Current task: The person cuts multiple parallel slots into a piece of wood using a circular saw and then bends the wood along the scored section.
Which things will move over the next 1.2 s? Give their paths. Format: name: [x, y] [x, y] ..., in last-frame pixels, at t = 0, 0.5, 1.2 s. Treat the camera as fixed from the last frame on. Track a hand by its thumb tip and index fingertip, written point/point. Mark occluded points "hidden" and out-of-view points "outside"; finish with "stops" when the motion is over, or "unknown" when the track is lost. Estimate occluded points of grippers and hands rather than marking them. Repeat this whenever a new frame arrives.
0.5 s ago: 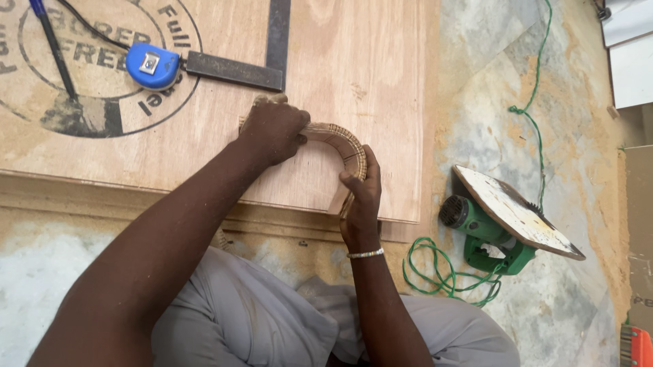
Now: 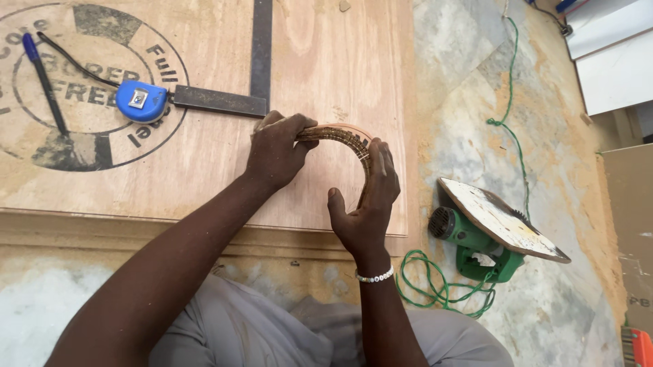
kerf-cut plywood strip: [339, 134] [332, 142] [326, 151]
left hand: [317, 140]/[313, 127] [299, 148]/[295, 143] [292, 154]/[291, 142]
right hand: [336, 190]/[375, 145] [339, 192]/[361, 144] [343, 186]/[352, 151]

